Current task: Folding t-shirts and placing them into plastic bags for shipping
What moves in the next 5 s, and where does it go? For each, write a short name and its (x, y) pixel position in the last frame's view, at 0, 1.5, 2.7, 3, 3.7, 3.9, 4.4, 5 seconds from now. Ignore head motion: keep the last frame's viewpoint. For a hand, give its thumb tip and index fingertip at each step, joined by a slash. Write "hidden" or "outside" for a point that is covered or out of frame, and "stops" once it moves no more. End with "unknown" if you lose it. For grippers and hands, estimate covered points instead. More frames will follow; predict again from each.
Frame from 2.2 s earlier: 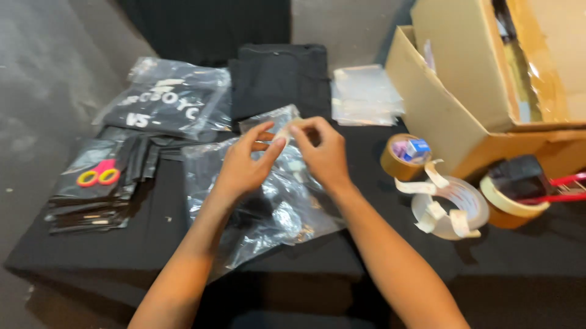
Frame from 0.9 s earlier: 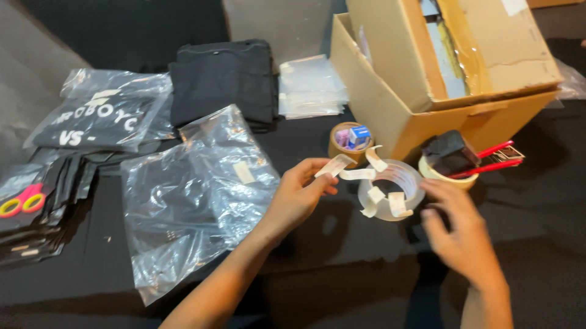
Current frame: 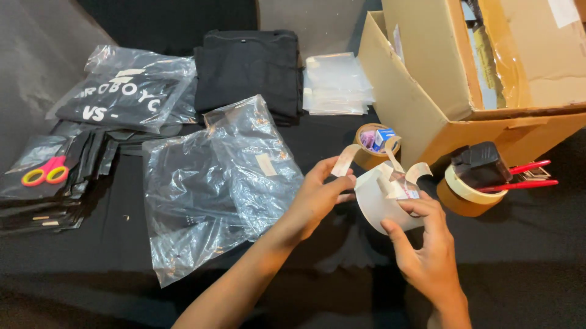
clear tape roll with paper strips: (388, 197) (401, 203) (399, 199) (386, 197) (380, 195) (379, 195) (380, 194) (400, 204)
small white tape strip: (345, 160) (391, 142) (363, 113) (348, 154) (356, 180) (352, 181) (347, 183) (369, 195)
left hand: (353, 180)/(350, 160) (387, 168)/(392, 144) (364, 118)/(363, 113) (350, 154)/(350, 153) (352, 179)/(354, 176) (350, 180)/(352, 177) (348, 182)/(346, 177) (364, 214)/(356, 210)
right hand: (389, 225)/(403, 207) (373, 220)/(385, 206) (364, 203)/(381, 198) (350, 212)/(366, 181) (380, 193)/(378, 178) (371, 191)/(374, 175) (368, 184)/(370, 171) (395, 239)/(451, 185)

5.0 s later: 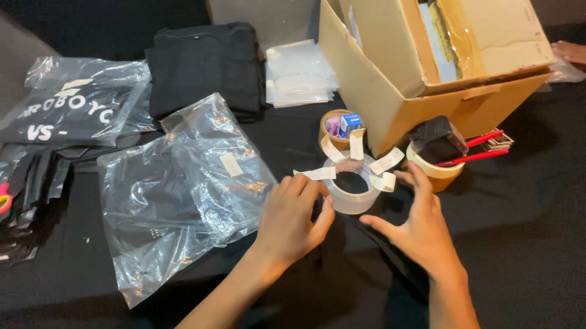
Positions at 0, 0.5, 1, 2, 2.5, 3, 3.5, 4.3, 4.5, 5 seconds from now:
clear plastic bag: (181, 196) (181, 196) (181, 196) (182, 186) (197, 180) (166, 177) (167, 180) (170, 182) (165, 183) (189, 172)
folded plain black t-shirt: (169, 196) (169, 196) (169, 196) (169, 196) (164, 187) (126, 186) (126, 186) (126, 186) (117, 186) (139, 179)
left hand: (330, 202)/(322, 199) (324, 206)/(317, 206) (323, 209)/(315, 196) (169, 180)/(156, 163) (110, 172)/(101, 150) (250, 197)/(225, 176) (174, 155)/(180, 155) (166, 164)/(167, 162) (142, 168)/(155, 167) (179, 217)/(177, 189)
right hand: (365, 222)/(412, 162) (374, 229)/(419, 157) (355, 225)/(430, 160) (204, 194)/(210, 162) (262, 119)/(262, 125) (269, 192)/(262, 186) (248, 192)/(243, 181) (198, 164)/(213, 142) (192, 163)/(195, 137) (216, 185)/(203, 165)

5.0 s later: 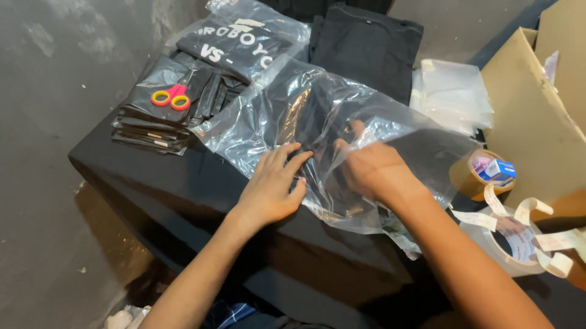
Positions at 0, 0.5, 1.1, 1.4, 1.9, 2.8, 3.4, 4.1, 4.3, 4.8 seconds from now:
clear plastic bag: (325, 146) (328, 145) (334, 161) (317, 170) (295, 155) (295, 193) (310, 199) (318, 144) (304, 136) (334, 126)
folded plain black t-shirt: (307, 137) (332, 141) (373, 145) (407, 53) (366, 63) (371, 60) stops
left hand: (302, 182)/(308, 156) (301, 187)/(310, 161) (327, 127)/(320, 101) (310, 180)/(295, 138) (305, 194)/(289, 147) (289, 175)/(260, 149) (288, 157)/(278, 139) (252, 91)/(254, 88) (218, 100)/(221, 104) (301, 201)/(303, 194)
right hand: (346, 169)/(337, 145) (363, 185)/(355, 150) (410, 129)/(393, 118) (459, 16)/(429, 6) (411, 11)/(411, 5) (400, 217)/(402, 221) (382, 140)/(386, 141) outside (377, 147)/(379, 155) (413, 78)/(421, 65)

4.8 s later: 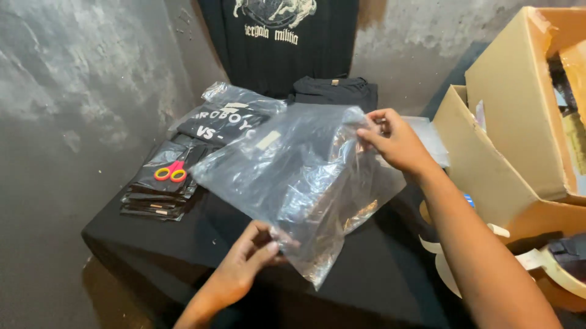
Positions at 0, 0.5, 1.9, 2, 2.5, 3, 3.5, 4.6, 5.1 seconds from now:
clear plastic bag: (298, 178) (296, 182) (305, 201) (303, 201) (300, 207) (299, 210) (295, 214) (346, 223) (283, 121)
left hand: (276, 244)/(279, 239) (259, 223)/(270, 208) (264, 157)/(249, 133) (272, 159)/(262, 142) (283, 175)/(278, 159) (277, 240)/(271, 207) (288, 173)/(276, 158) (361, 281)/(373, 261) (234, 129)/(254, 124)
right hand: (361, 132)/(367, 122) (364, 174)/(366, 171) (379, 166)/(393, 143) (360, 175)/(370, 150) (348, 216)/(350, 192) (372, 268)/(370, 238) (348, 175)/(366, 159) (440, 141)/(439, 127) (330, 153)/(327, 126)

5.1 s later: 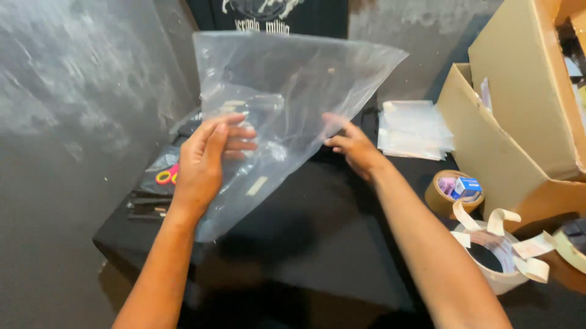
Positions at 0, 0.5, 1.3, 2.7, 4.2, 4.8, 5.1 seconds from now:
clear plastic bag: (275, 114) (265, 76) (316, 210) (316, 211) (319, 206) (313, 198) (291, 170)
left hand: (221, 126)/(242, 120) (139, 31)/(156, 37) (251, 236)/(256, 209) (313, 191)/(307, 170) (267, 168)/(267, 155) (223, 158)/(233, 151) (233, 177)/(229, 152)
right hand: (328, 143)/(323, 116) (412, 47)/(417, 43) (396, 232)/(389, 251) (319, 195)/(329, 174) (297, 275)/(291, 220) (297, 241)/(292, 230) (328, 172)/(315, 170)

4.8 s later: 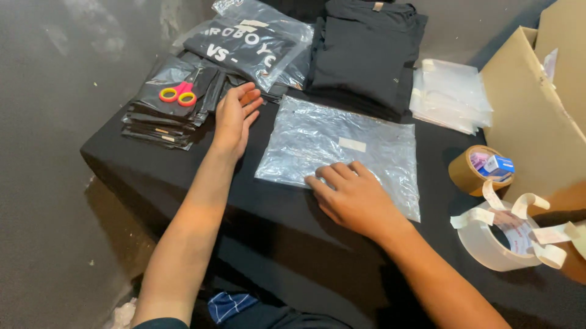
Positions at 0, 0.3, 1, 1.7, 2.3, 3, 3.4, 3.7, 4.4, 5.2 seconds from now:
clear plastic bag: (343, 154) (333, 117) (349, 213) (352, 183) (357, 154) (355, 156) (355, 155) (361, 171) (453, 89) (431, 88)
left hand: (242, 90)/(252, 84) (248, 114)/(248, 85) (295, 149)/(301, 148) (302, 199)/(299, 184) (304, 152)/(295, 128) (344, 144)/(348, 127) (345, 147)/(346, 128) (332, 121)/(338, 113) (314, 121)/(320, 115) (252, 114)/(264, 106)
right hand: (317, 195)/(314, 183) (373, 127)/(361, 122) (448, 175)/(441, 170) (403, 212)/(390, 194) (403, 178)/(425, 154) (362, 145)/(363, 130) (359, 146)/(366, 128) (379, 151)/(380, 151) (482, 80)/(507, 61) (261, 74)/(286, 80)

